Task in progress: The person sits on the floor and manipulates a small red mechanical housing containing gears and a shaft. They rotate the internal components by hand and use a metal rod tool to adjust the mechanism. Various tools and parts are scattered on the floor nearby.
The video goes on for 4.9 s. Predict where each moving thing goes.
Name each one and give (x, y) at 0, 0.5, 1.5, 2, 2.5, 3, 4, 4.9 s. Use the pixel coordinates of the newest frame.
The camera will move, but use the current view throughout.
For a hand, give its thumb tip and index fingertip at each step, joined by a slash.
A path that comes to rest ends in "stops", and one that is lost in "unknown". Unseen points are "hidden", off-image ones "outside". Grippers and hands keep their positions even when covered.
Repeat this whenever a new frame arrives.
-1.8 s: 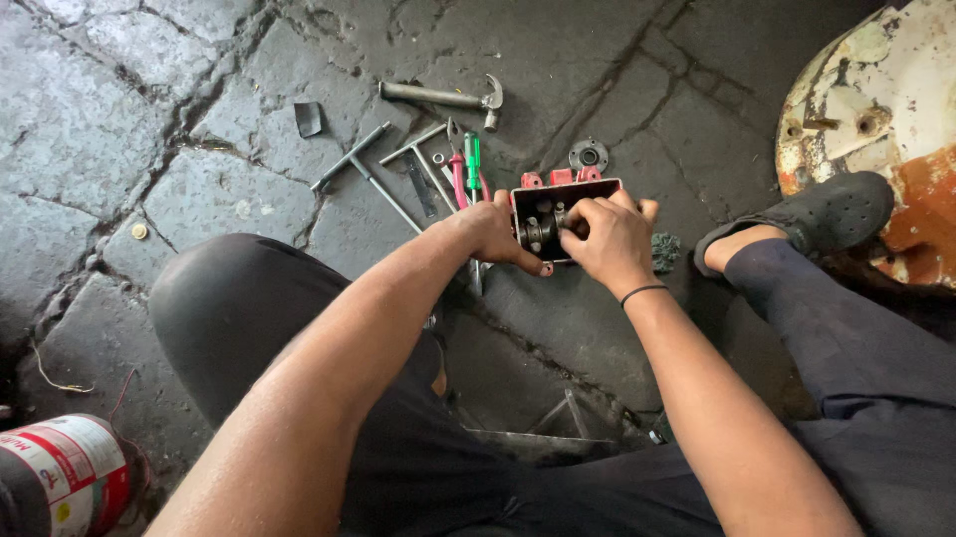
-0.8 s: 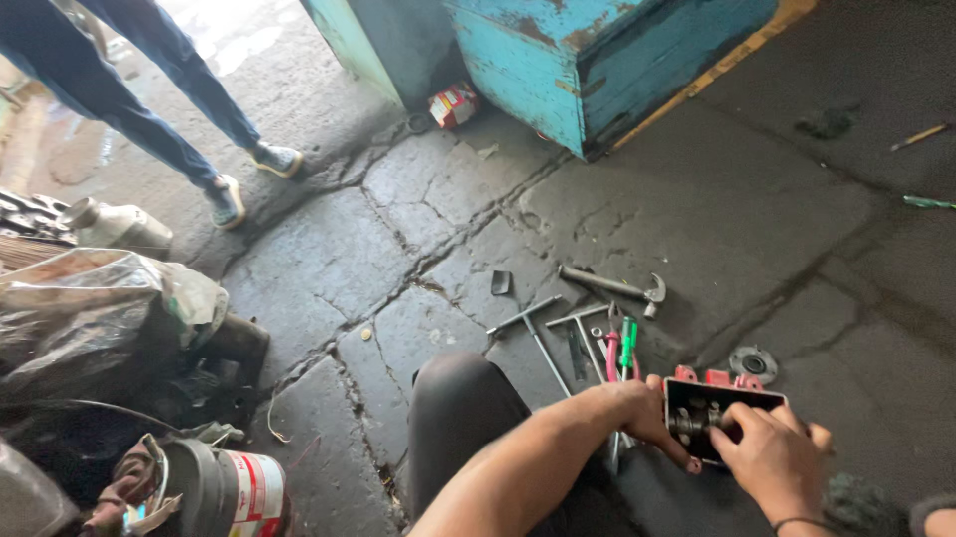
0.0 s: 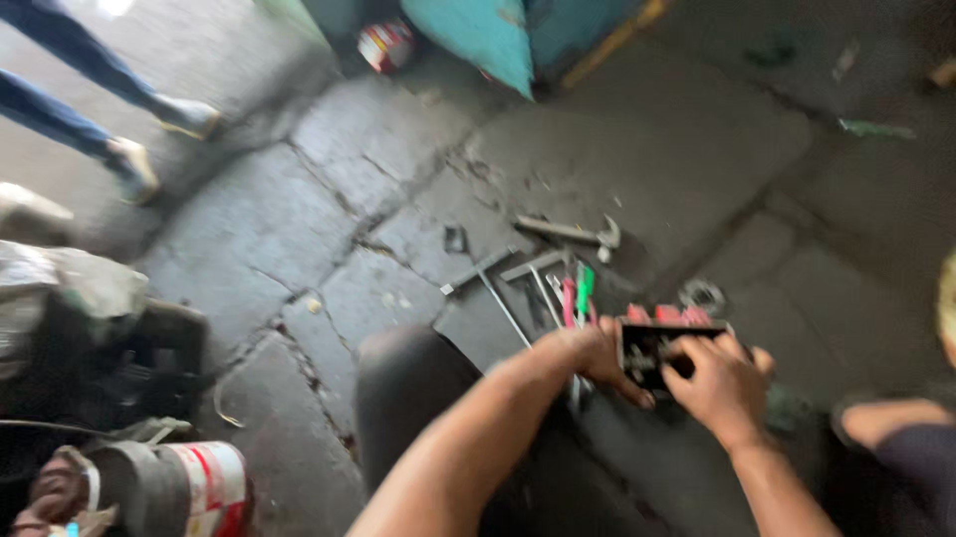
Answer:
red mechanical housing with shaft: (671, 355) (671, 349) (676, 353) (682, 353) (681, 350) (681, 354) (692, 377) (694, 384)
left hand: (640, 410)/(632, 355) (643, 403)/(613, 331) (647, 408)/(610, 334) (654, 410)/(611, 334) (654, 410)/(608, 337) (653, 410)/(619, 339) (641, 416)/(616, 338) (649, 433)/(620, 343)
right hand: (667, 368)/(675, 359) (667, 362)/(675, 354) (670, 339)/(679, 336) (658, 335)/(680, 335) (657, 337)/(673, 334) (681, 329)/(687, 332) (650, 375)/(650, 338) (647, 398)/(655, 392)

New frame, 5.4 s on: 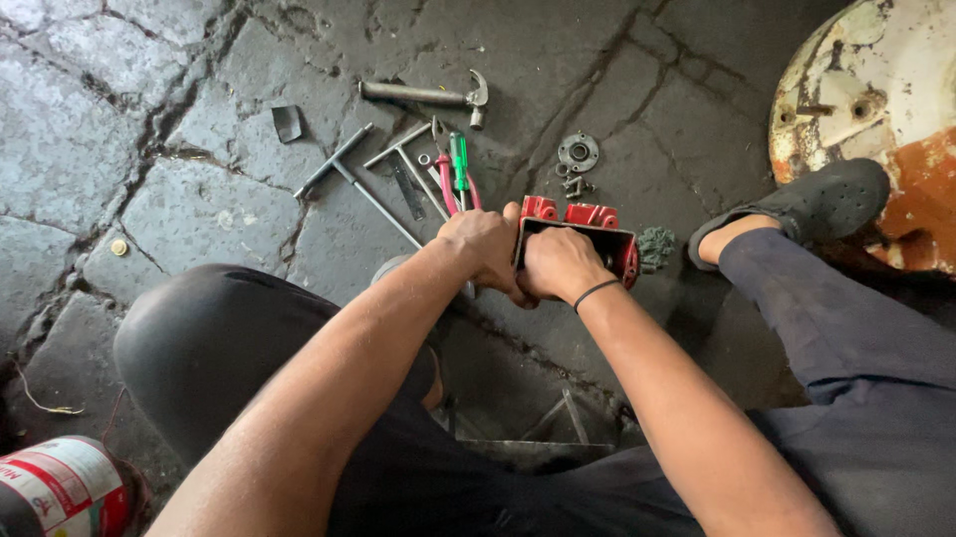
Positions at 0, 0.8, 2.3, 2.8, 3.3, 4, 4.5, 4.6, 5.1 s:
red mechanical housing with shaft: (577, 251) (570, 245) (568, 236) (569, 228) (571, 236) (554, 222) (564, 219) (565, 223) (561, 239)
short metal rod tool: hidden hidden hidden hidden hidden (573, 196) (688, 178) (686, 212) hidden
left hand: (526, 311)/(499, 226) (525, 302)/(496, 219) (533, 300)/(488, 224) (533, 293)/(492, 222) (524, 293)/(494, 219) (535, 285)/(503, 211) (538, 283)/(507, 211) (538, 286)/(505, 213) (532, 298)/(501, 225)
right hand: (529, 288)/(541, 273) (520, 263)/(519, 243) (530, 239)/(521, 228) (519, 232)/(516, 215) (520, 228)/(522, 219) (595, 204)/(617, 197) (699, 186)/(724, 175) (691, 209)/(708, 196) (630, 201)/(626, 206)

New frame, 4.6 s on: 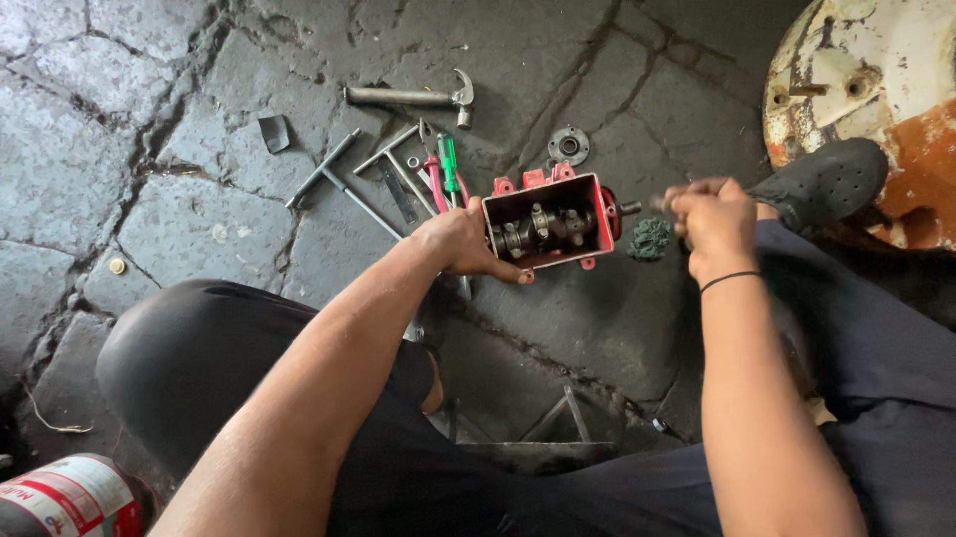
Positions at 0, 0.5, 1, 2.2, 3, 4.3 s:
right hand: (676, 200)/(692, 186) (613, 195)/(611, 200) (600, 193)/(593, 195) (575, 216)/(594, 192) (579, 212)/(598, 189) (564, 216)/(576, 207)

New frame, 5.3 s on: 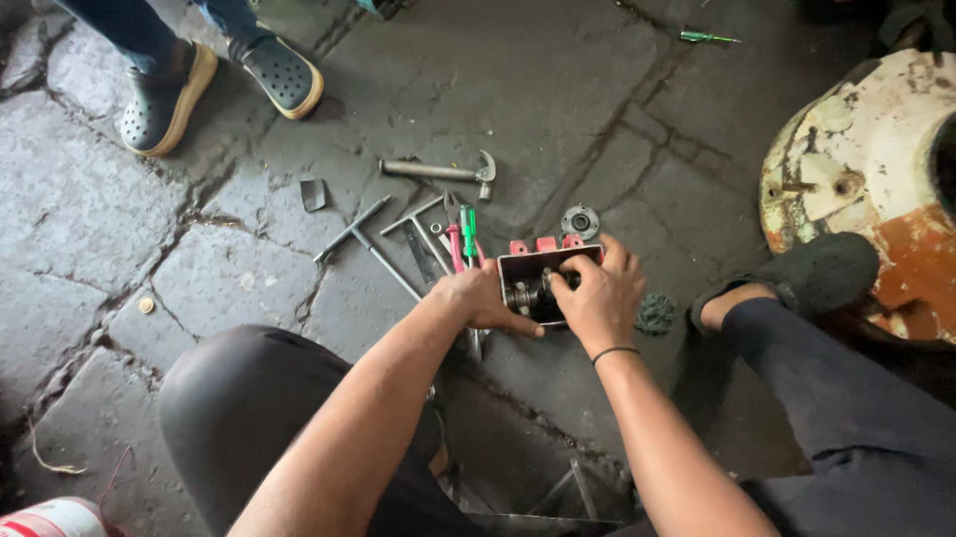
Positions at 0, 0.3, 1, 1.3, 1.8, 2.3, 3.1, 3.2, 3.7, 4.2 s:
right hand: (553, 281)/(565, 272) (541, 281)/(554, 271) (713, 248)/(715, 251) (594, 289)/(606, 293) (590, 305)/(589, 312) (587, 307)/(584, 314) (595, 300)/(593, 306) (596, 305)/(596, 307) (588, 302)/(585, 309) (590, 259)/(597, 256)

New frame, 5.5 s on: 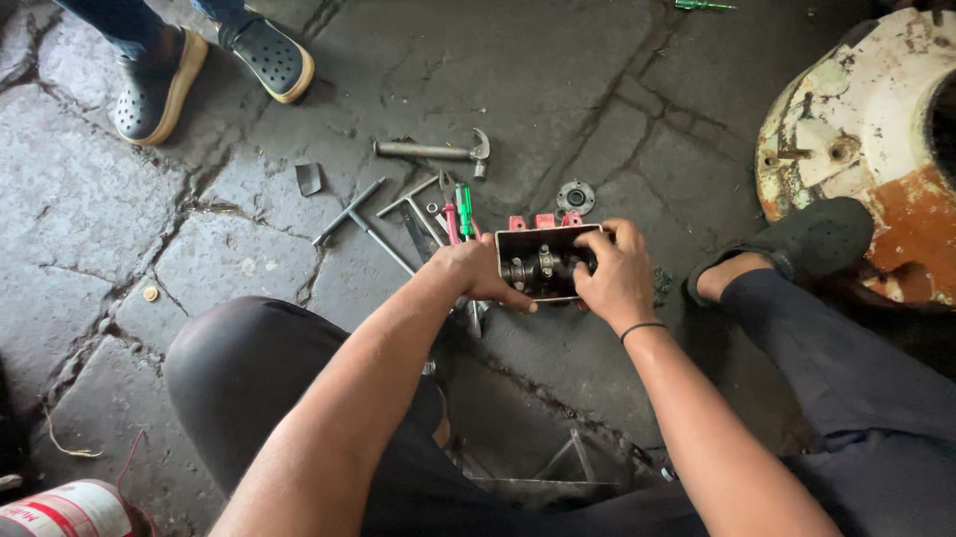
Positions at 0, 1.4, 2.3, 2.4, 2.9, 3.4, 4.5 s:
right hand: (579, 264)/(579, 245) (572, 264)/(582, 244) (576, 271)/(583, 255) (575, 267)/(583, 255) (611, 237)/(603, 237) (580, 251)/(590, 261) (590, 270)/(591, 277)

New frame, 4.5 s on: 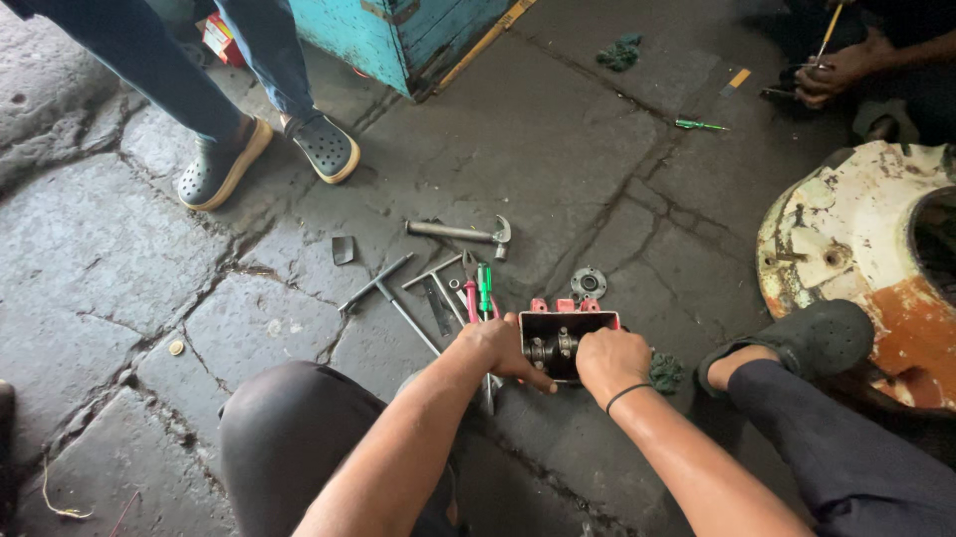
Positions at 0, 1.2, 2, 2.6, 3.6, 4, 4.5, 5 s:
red mechanical housing with shaft: (569, 346) (568, 342) (565, 341) (564, 340) (568, 342) (567, 341) (566, 339) (557, 327)
left hand: (549, 399)/(513, 340) (546, 394)/(513, 330) (546, 394)/(516, 330) (542, 392)/(517, 330) (547, 395)/(515, 330) (548, 393)/(520, 340) (543, 388)/(527, 341) (542, 379)/(527, 315)
right hand: (595, 351)/(596, 358) (591, 350)/(592, 355) (591, 349)/(590, 354) (595, 353)/(595, 352) (596, 355)/(594, 360) (580, 353)/(599, 353) (594, 350)/(610, 341) (590, 338)/(589, 344)

